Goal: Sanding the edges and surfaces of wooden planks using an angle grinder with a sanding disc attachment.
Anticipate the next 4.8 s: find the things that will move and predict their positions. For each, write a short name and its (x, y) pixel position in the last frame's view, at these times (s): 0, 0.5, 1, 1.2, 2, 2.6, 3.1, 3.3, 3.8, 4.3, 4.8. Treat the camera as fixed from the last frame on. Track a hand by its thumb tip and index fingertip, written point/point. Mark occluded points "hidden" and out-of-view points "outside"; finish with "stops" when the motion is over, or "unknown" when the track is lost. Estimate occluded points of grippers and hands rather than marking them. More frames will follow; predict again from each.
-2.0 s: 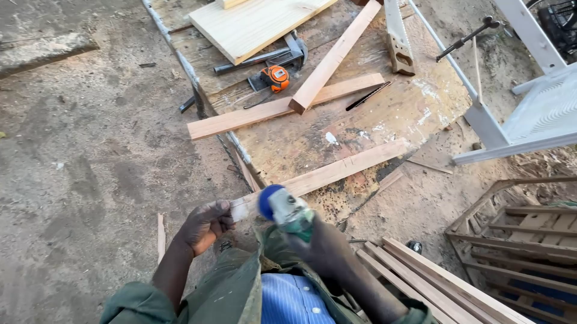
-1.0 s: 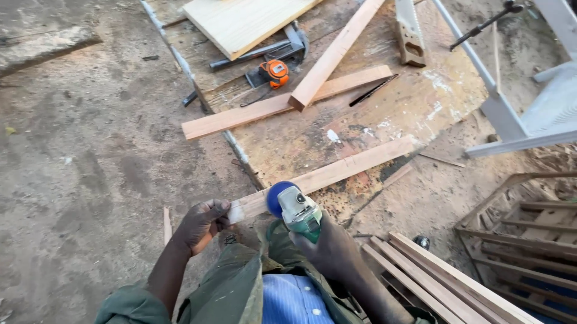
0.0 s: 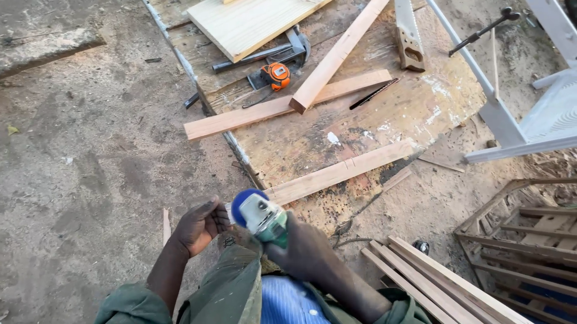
green angle grinder with blue sanding disc: (273, 229) (430, 177) (419, 232) (396, 225) (275, 228) (343, 204) (282, 231) (323, 218) (293, 221) (398, 173) (325, 201)
wooden plank with pencil marks: (320, 179) (325, 178) (321, 168) (321, 168) (315, 170) (314, 170) (320, 167) (322, 168) (327, 163) (325, 164) (331, 164)
left hand: (216, 199)/(225, 210) (246, 195)/(253, 201) (245, 183)/(256, 206) (241, 185)/(255, 206) (256, 214)/(249, 193) (256, 212)/(251, 188) (258, 212)/(254, 188) (264, 212)/(256, 189) (256, 211)/(256, 187) (264, 206)/(254, 184) (266, 206)/(255, 183)
right hand: (261, 248)/(275, 231) (417, 173)/(423, 177) (419, 220)/(414, 219) (388, 220)/(386, 220) (260, 242)/(271, 227) (322, 201)/(333, 204) (268, 242)/(277, 234) (306, 225)/(309, 227) (278, 234)/(289, 223) (376, 169)/(385, 175) (313, 216)/(318, 211)

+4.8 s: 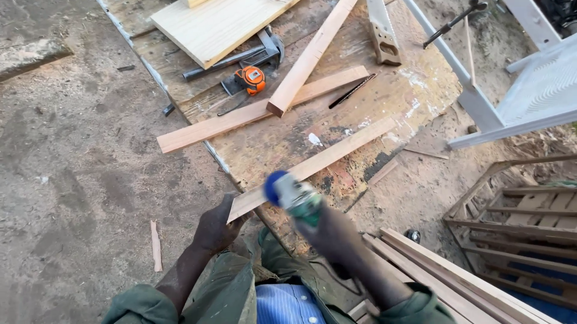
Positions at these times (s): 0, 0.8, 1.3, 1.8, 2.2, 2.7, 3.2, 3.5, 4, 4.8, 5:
green angle grinder with blue sanding disc: (307, 209) (330, 186) (421, 143) (306, 202) (285, 235) (394, 176) (350, 180) (266, 233) (372, 172) (267, 226) (304, 216)
left hand: (249, 217)/(236, 194) (250, 216)/(237, 194) (248, 218)/(235, 196) (254, 216)/(240, 200) (247, 218)/(241, 199) (252, 215)/(243, 195) (253, 215)/(242, 195) (249, 221)/(240, 196) (252, 215)/(243, 193) (243, 215)/(240, 206) (250, 214)/(241, 192)
right hand: (295, 225)/(300, 219) (321, 198)/(328, 194) (411, 137)/(412, 143) (293, 217)/(303, 208) (271, 252)/(288, 240) (374, 177)/(384, 176) (336, 185)/(344, 186) (255, 252)/(267, 232) (354, 174)/(362, 171) (254, 243)/(268, 227) (291, 231)/(303, 222)

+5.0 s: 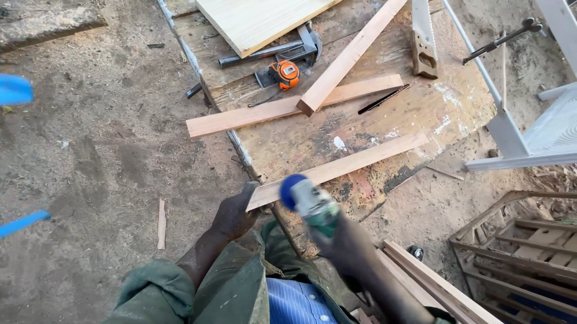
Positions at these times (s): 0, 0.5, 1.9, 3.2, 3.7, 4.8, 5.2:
green angle grinder with blue sanding disc: (323, 219) (456, 166) (393, 214) (465, 185) (389, 248) (277, 225) (331, 209)
wooden plank with pencil marks: (338, 168) (336, 166) (339, 174) (346, 168) (320, 174) (312, 171) (311, 168)
left hand: (265, 208)/(259, 185) (265, 208)/(256, 186) (257, 208)/(258, 182) (271, 211)/(260, 187) (247, 211)/(243, 221) (257, 208)/(249, 179) (262, 205)/(254, 181)
right hand: (308, 232)/(320, 224) (441, 157)/(449, 166) (378, 219)/(377, 222) (457, 172)/(458, 172) (378, 241)/(375, 245) (261, 237)/(277, 223) (316, 208)/(319, 211)

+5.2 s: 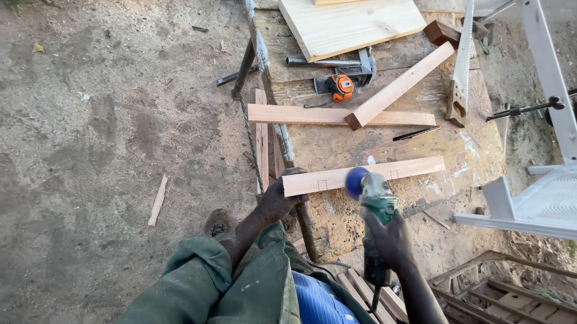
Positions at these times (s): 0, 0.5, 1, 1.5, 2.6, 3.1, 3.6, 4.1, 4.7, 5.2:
green angle grinder with blue sanding disc: (378, 216) (334, 224) (331, 223) (330, 223) (394, 211) (406, 211) (349, 220) (361, 219) (385, 210) (412, 199)
left hand: (308, 198)/(305, 173) (307, 199)/(307, 172) (308, 197)/(309, 173) (305, 194)/(306, 173) (314, 192)/(307, 165) (318, 193)/(310, 167) (315, 193)/(311, 166) (314, 197)/(311, 170) (314, 194)/(309, 171) (323, 192)/(315, 171)
right hand: (365, 211)/(363, 216) (318, 230)/(327, 222) (318, 227)/(328, 223) (316, 226)/(322, 223) (373, 208)/(380, 212) (387, 208)/(395, 211) (328, 225)/(341, 221) (335, 223)/(349, 220) (359, 209)/(370, 209) (390, 197)/(400, 198)

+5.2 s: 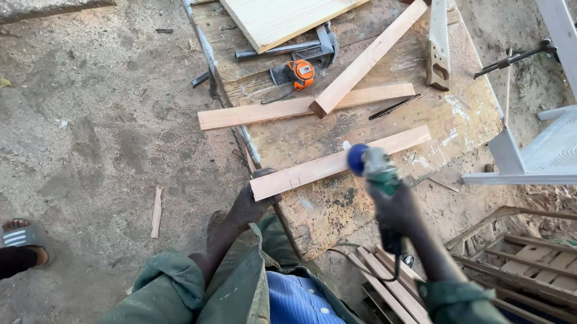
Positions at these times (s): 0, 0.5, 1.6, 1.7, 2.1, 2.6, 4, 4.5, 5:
green angle grinder with blue sanding disc: (384, 187) (390, 191) (378, 198) (350, 213) (416, 174) (358, 205) (422, 191) (326, 218) (455, 191)
wooden plank with pencil marks: (341, 162) (332, 167) (322, 180) (324, 178) (326, 177) (321, 177) stops
left hand: (290, 194)/(281, 173) (283, 197)/(265, 182) (261, 193)/(248, 205) (260, 192)/(246, 207) (261, 196)/(249, 205) (257, 188)/(247, 204) (265, 191)/(258, 212) (252, 188)/(256, 214) (256, 189)/(260, 213)
right hand: (360, 190)/(374, 187) (370, 194)/(378, 193) (354, 210)/(367, 202) (334, 227)/(345, 214) (395, 172)/(404, 170) (343, 214)/(352, 206) (402, 188)/(411, 189) (314, 236)/(327, 218) (449, 176)/(448, 176)

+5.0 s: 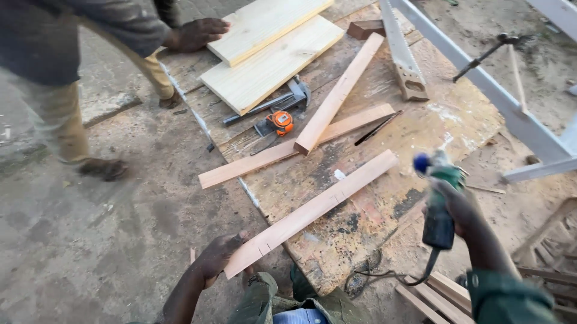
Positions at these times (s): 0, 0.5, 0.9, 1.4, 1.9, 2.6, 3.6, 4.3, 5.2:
green angle grinder with blue sanding disc: (443, 196) (399, 277) (366, 292) (367, 316) (410, 286) (459, 275) (466, 245) (409, 255) (313, 273)
wooden plank with pencil marks: (311, 211) (311, 211) (310, 215) (311, 214) (317, 210) (329, 204) (317, 214) stops
left hand: (246, 231)/(258, 253) (247, 262)/(256, 274) (244, 267)/(251, 263) (246, 268)/(252, 264) (253, 266)/(238, 247) (262, 261)/(255, 240) outside/(500, 274) outside/(388, 294) (255, 276)/(244, 247)
right hand: (431, 182)/(433, 183) (404, 268)/(386, 258) (391, 289)/(354, 274) (367, 314)/(350, 303) (409, 280)/(393, 273) (462, 266)/(442, 258) (472, 240)/(432, 227) (406, 246)/(389, 246) (294, 287)/(302, 278)

